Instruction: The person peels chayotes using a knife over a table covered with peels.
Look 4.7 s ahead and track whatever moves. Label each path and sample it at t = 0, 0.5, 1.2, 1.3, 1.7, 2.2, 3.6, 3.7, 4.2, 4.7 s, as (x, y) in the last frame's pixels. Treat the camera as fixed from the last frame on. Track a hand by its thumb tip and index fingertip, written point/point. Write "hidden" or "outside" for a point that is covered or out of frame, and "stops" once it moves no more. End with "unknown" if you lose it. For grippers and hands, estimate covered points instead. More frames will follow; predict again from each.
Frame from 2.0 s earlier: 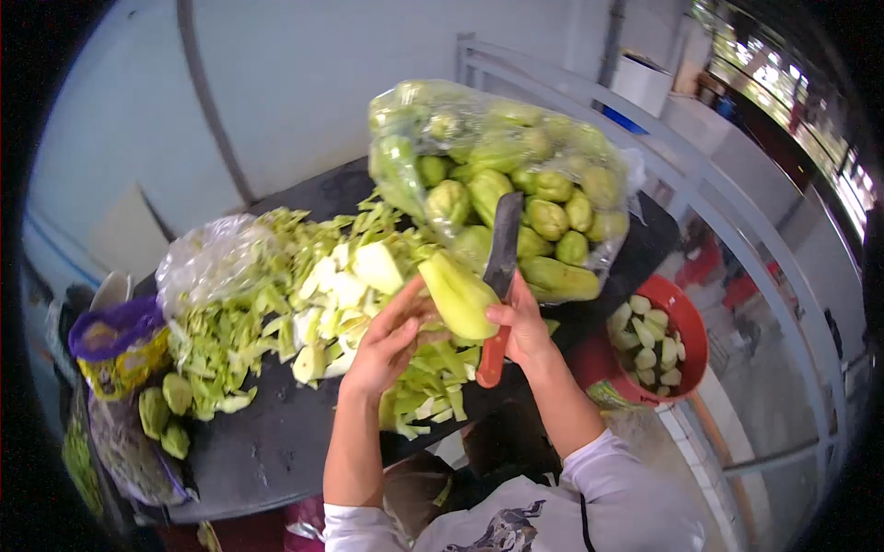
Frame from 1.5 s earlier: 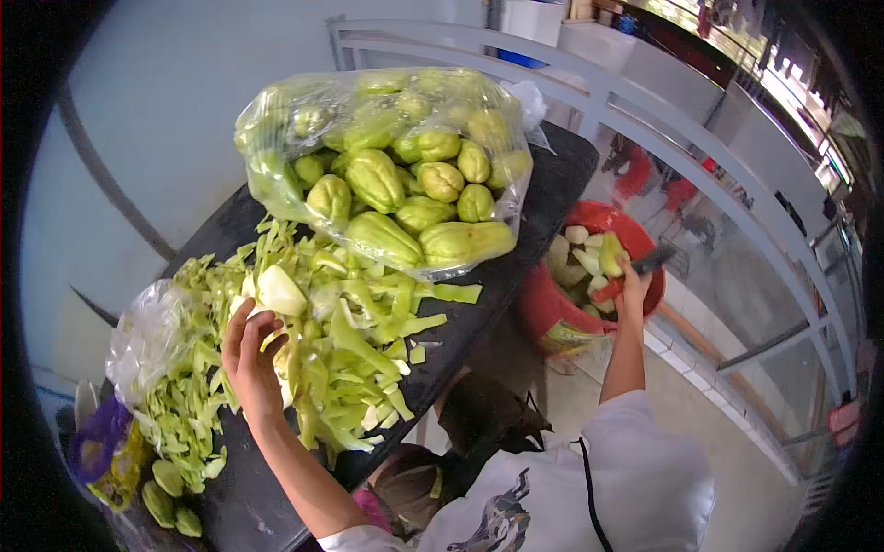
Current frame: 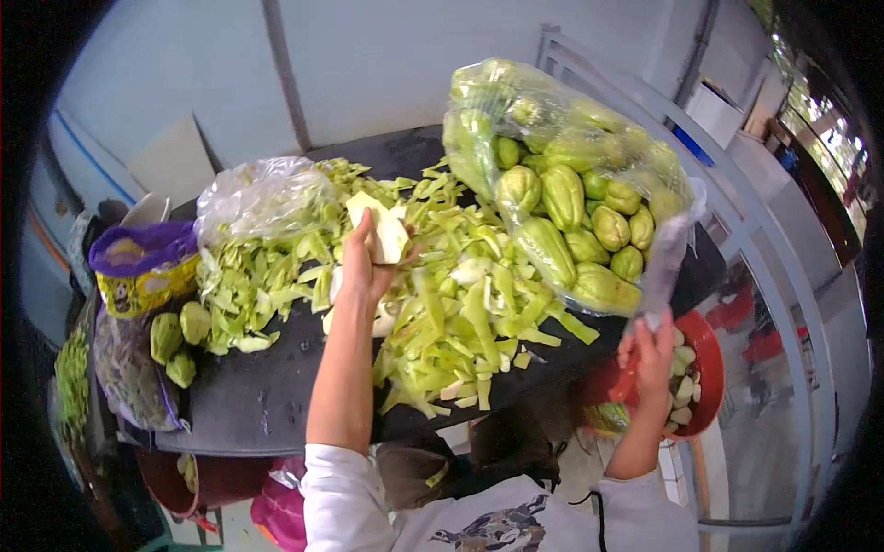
knife with orange handle: (652, 306) (468, 297) (473, 293) (473, 294) (472, 296) (462, 293) (459, 266) (435, 294) (415, 321) (394, 301)
peeled chayote half: (378, 228) (382, 247) (386, 256) (387, 256) (385, 258) (396, 265) (379, 259) (365, 252) (345, 265) (359, 265)
left hand: (363, 211)/(386, 212) (343, 230)/(385, 215) (347, 232)/(395, 221) (347, 233)/(395, 221) (346, 233)/(393, 224) (357, 246)/(401, 234) (341, 245)/(380, 230) (320, 246)/(355, 224) (301, 268)/(333, 238) (315, 268)/(351, 240)
right hand: (639, 319)/(643, 307) (476, 328)/(486, 319) (480, 326)/(487, 324) (479, 326)/(487, 324) (479, 329)/(485, 325) (463, 326)/(466, 317) (450, 304)/(456, 301) (451, 323)/(455, 314) (457, 349)/(449, 333) (434, 332)/(428, 316)

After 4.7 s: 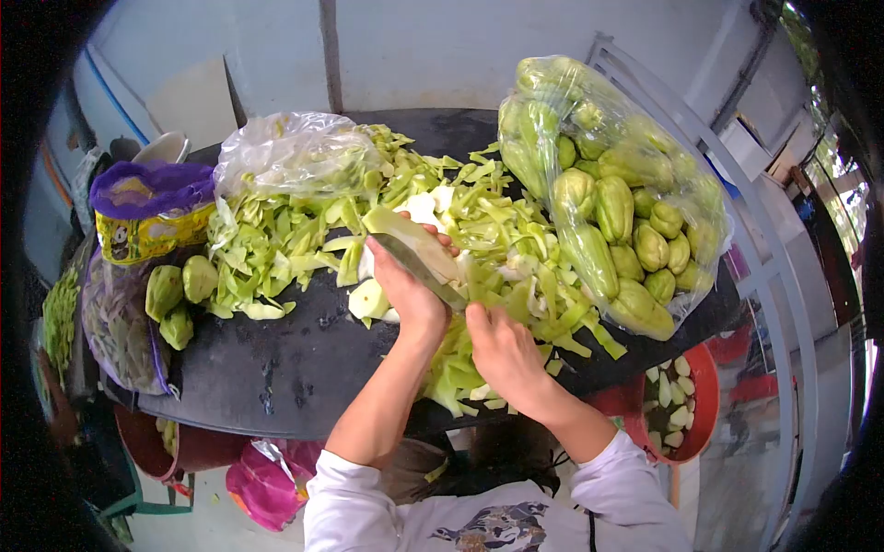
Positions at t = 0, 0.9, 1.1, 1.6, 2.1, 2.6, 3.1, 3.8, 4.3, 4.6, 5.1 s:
knife with orange handle: (442, 290) (452, 257) (493, 257) (506, 283) (492, 274) (487, 260) (518, 245) (492, 268) (490, 259) (484, 249) (482, 245)
peeled chayote half: (413, 244) (409, 235) (416, 235) (422, 243) (440, 254) (454, 265) (428, 238) (419, 237) (433, 248) (437, 251) (444, 254)
left hand: (365, 240)/(405, 215) (388, 227)/(416, 217) (366, 215)/(417, 198) (369, 217)/(427, 203) (396, 235)/(437, 213) (417, 235)/(458, 226) (388, 214)/(435, 215) (366, 219)/(418, 202) (386, 229)/(429, 213) (397, 232)/(441, 216) (412, 231)/(456, 227)
right hand: (480, 329)/(478, 311) (474, 298)/(473, 269) (498, 298)/(492, 279) (512, 318)/(511, 315) (493, 312)/(485, 306) (486, 305)/(474, 293) (495, 271)/(499, 258) (496, 301)/(500, 301) (491, 296)/(495, 295) (481, 290)/(481, 285) (468, 288)/(479, 281)

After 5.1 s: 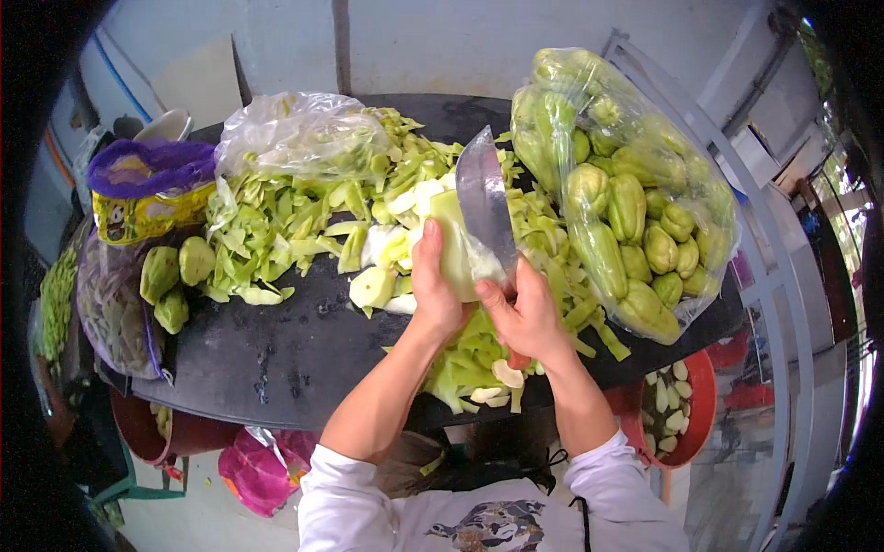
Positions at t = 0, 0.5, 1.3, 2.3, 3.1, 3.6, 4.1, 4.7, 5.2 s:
knife with orange handle: (495, 237) (495, 242) (487, 234) (513, 229) (436, 269) (446, 244) (490, 259) (483, 253) (481, 248)
peeled chayote half: (454, 246) (459, 244) (442, 231) (422, 225) (400, 224) (414, 227) (418, 229) (431, 238) (439, 234)
left hand: (423, 219)/(468, 217) (438, 213)/(471, 211) (423, 210)/(451, 225) (378, 204)/(426, 190) (350, 217)/(395, 188) (371, 210)/(413, 187) (370, 207)/(425, 184) (385, 220)/(445, 203) (423, 216)/(450, 217)
right hand: (478, 283)/(489, 275) (476, 278)/(485, 268) (475, 272)/(483, 273) (511, 262)/(524, 250) (483, 318)/(477, 288) (475, 294)/(475, 273) (498, 299)/(503, 294) (484, 290)/(481, 291) (483, 277)/(472, 273)

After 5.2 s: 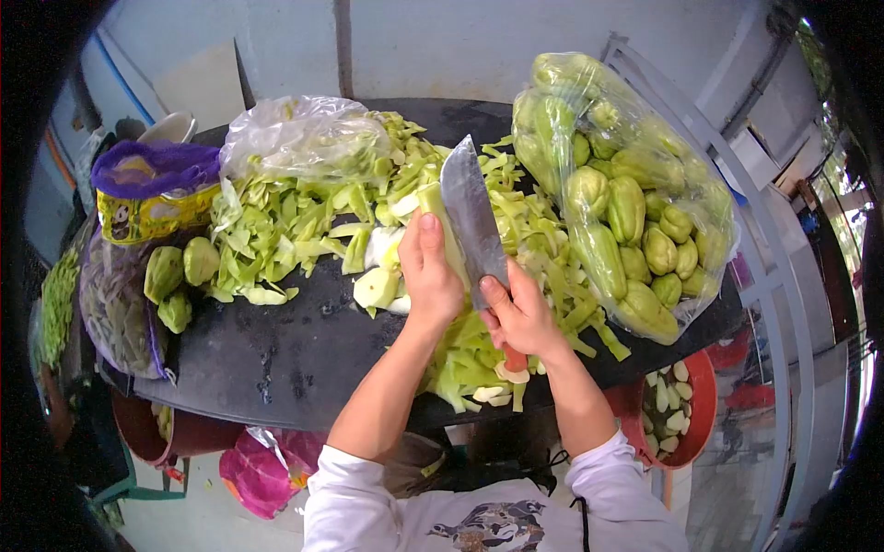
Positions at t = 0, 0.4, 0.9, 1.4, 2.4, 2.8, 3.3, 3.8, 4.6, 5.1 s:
knife with orange handle: (483, 248) (507, 239) (506, 199) (500, 186) (561, 243) (570, 260) (541, 270) (557, 263) (582, 265) (614, 283)
peeled chayote half: (442, 235) (443, 231) (467, 239) (473, 232) (491, 258) (519, 298) (515, 302) (509, 279) (533, 291) (563, 287)
left hand: (427, 216)/(452, 218) (401, 199)/(450, 196) (440, 210)/(477, 217) (468, 218)/(479, 241) (502, 278)/(496, 233) (514, 316)/(536, 272) (512, 318)/(535, 277) (510, 299)/(525, 253) (529, 312)/(542, 261) (548, 312)/(556, 250)
right hand: (485, 277)/(475, 273) (496, 274)/(491, 265) (478, 258)/(508, 229) (484, 243)/(519, 207) (567, 258)/(553, 251) (548, 327)/(551, 269) (538, 328)/(540, 297) (570, 270)/(561, 312) (553, 287)/(567, 261) (599, 287)/(601, 266)

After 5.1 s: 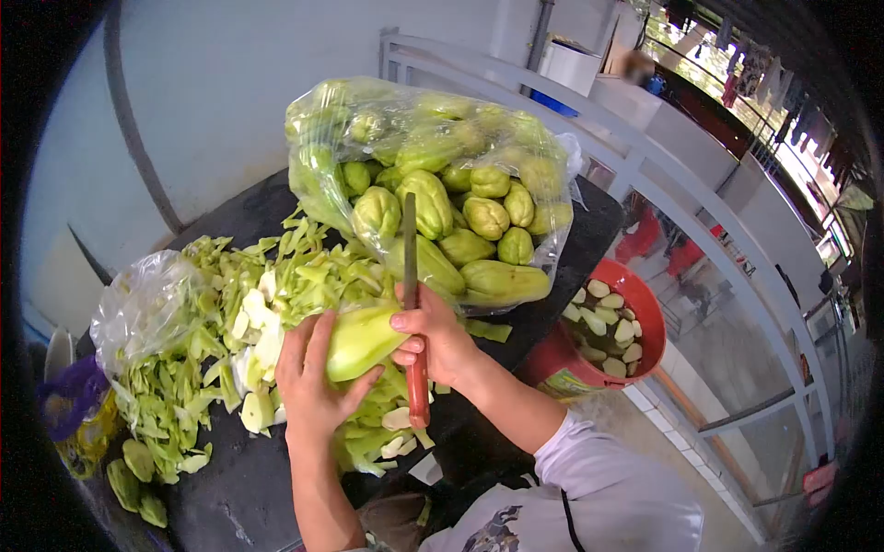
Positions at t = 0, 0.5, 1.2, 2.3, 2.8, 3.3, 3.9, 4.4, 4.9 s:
knife with orange handle: (412, 304) (629, 307) (620, 322) (333, 300) (350, 274) (343, 289) (340, 287) (343, 284) (361, 277)
peeled chayote half: (363, 339) (623, 261) hidden hidden hidden hidden hidden hidden hidden
whole green chayote: (123, 483) (123, 483) (123, 483) (131, 492) (120, 476) (186, 384) (221, 361) stops
left hand: (371, 365)/(332, 316) (348, 356)/(322, 312) (332, 345)/(312, 316) (133, 467)/(102, 455) (136, 486)/(106, 463) (204, 393)/(171, 372) (228, 376)/(185, 351) (205, 404)/(182, 397) outside/(179, 548)
right hand: (391, 322)/(395, 293) (658, 277)/(651, 276) (624, 308)/(619, 307) (363, 319)/(351, 309) (359, 292)/(357, 281) (358, 313)/(355, 302) (354, 312)/(353, 300) (357, 308)/(358, 298) (366, 293)/(370, 288)

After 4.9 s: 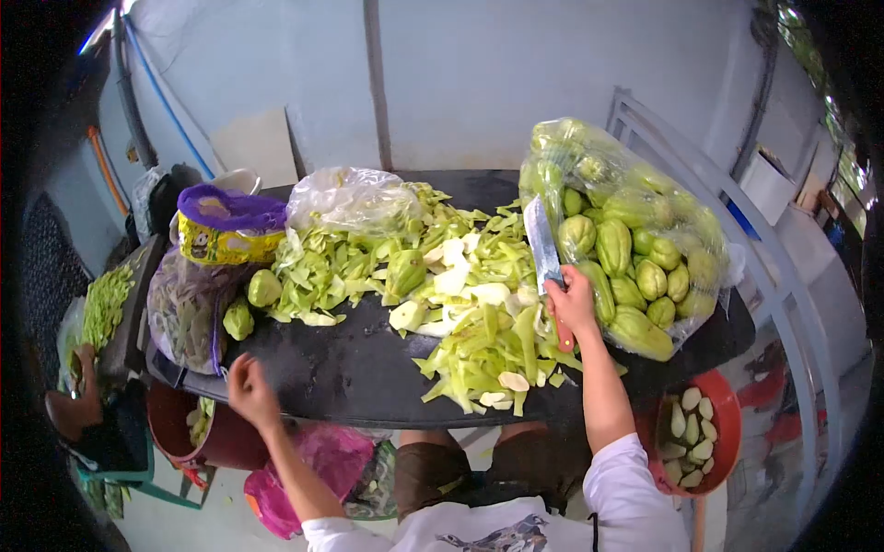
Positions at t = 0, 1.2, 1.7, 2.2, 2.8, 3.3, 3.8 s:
black smartphone: hidden (159, 360) (157, 361) (139, 349) (169, 298) (153, 313) (152, 321)
left hand: (251, 363)/(244, 353) (174, 360)/(165, 374) (171, 364)/(168, 381) (153, 348)/(136, 364) (187, 298)/(153, 300) (169, 311)/(138, 323) (164, 317)/(136, 330)

